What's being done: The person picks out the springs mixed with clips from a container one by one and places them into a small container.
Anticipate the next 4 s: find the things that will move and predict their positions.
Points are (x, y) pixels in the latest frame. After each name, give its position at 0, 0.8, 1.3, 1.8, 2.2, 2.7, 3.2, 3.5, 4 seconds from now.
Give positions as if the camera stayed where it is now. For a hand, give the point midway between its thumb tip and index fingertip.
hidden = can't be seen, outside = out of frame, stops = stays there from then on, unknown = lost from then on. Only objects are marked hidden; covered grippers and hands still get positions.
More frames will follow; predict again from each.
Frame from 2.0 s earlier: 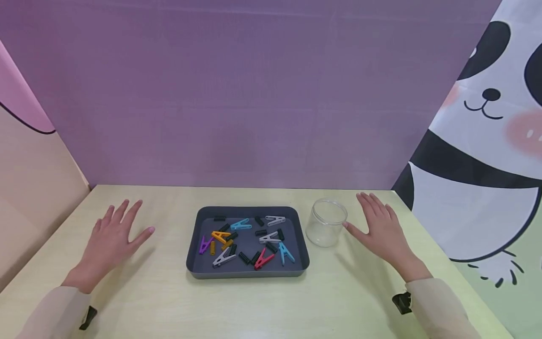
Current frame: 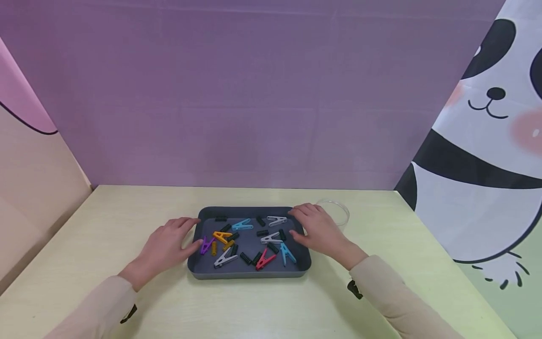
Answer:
small black spring: (282, 234) (282, 234) (282, 234) (283, 234) (282, 234) (283, 231) (283, 221) (289, 212) (306, 205)
right hand: (300, 220) (294, 228) (292, 231) (291, 232) (292, 233) (293, 229) (294, 219) (300, 212) (316, 204)

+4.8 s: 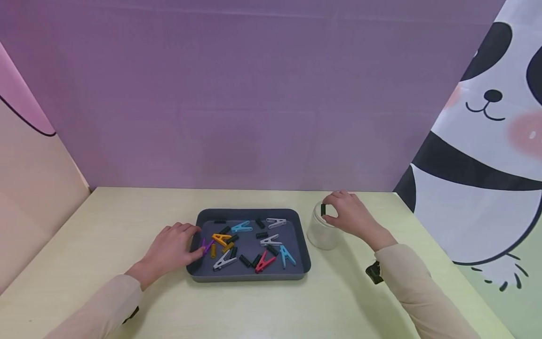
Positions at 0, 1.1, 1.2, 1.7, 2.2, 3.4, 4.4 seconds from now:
small black spring: (324, 210) (310, 231) stops
right hand: (332, 209) (332, 211) (332, 210) (331, 205) (318, 207) (289, 241) (281, 247)

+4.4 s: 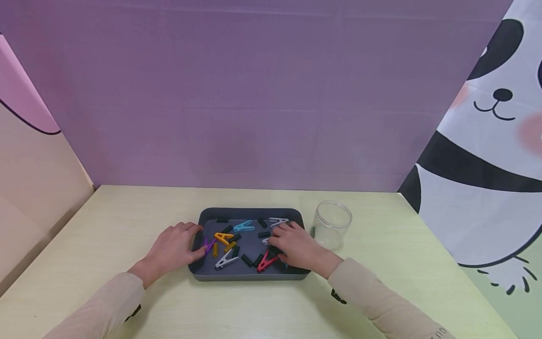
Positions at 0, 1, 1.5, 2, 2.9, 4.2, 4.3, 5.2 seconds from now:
small black spring: (274, 250) (274, 250) (275, 245) (281, 234) (309, 209) (328, 211) (327, 211) (337, 245)
right hand: (284, 247) (282, 247) (284, 243) (290, 233) (318, 209) (336, 211) stops

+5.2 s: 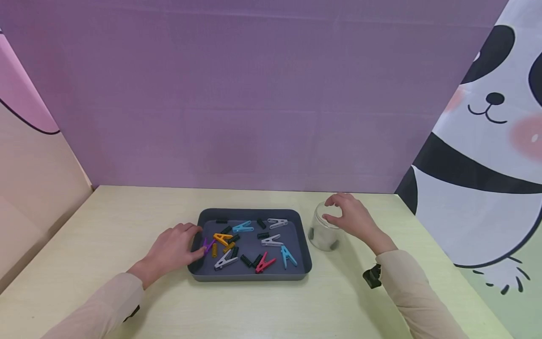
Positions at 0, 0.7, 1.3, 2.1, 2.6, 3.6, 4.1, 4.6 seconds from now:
right hand: (333, 209) (313, 209) (295, 222) (280, 230) (277, 229) stops

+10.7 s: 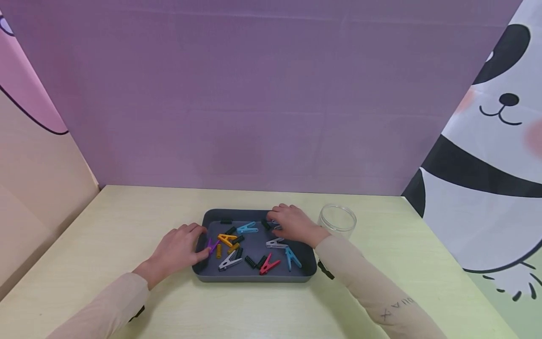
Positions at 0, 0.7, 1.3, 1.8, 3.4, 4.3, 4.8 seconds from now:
small black spring: (266, 225) (267, 225) (266, 225) (266, 226) (269, 223) (286, 213) (309, 206)
right hand: (281, 224) (278, 224) (277, 224) (277, 225) (279, 222) (297, 213) (317, 206)

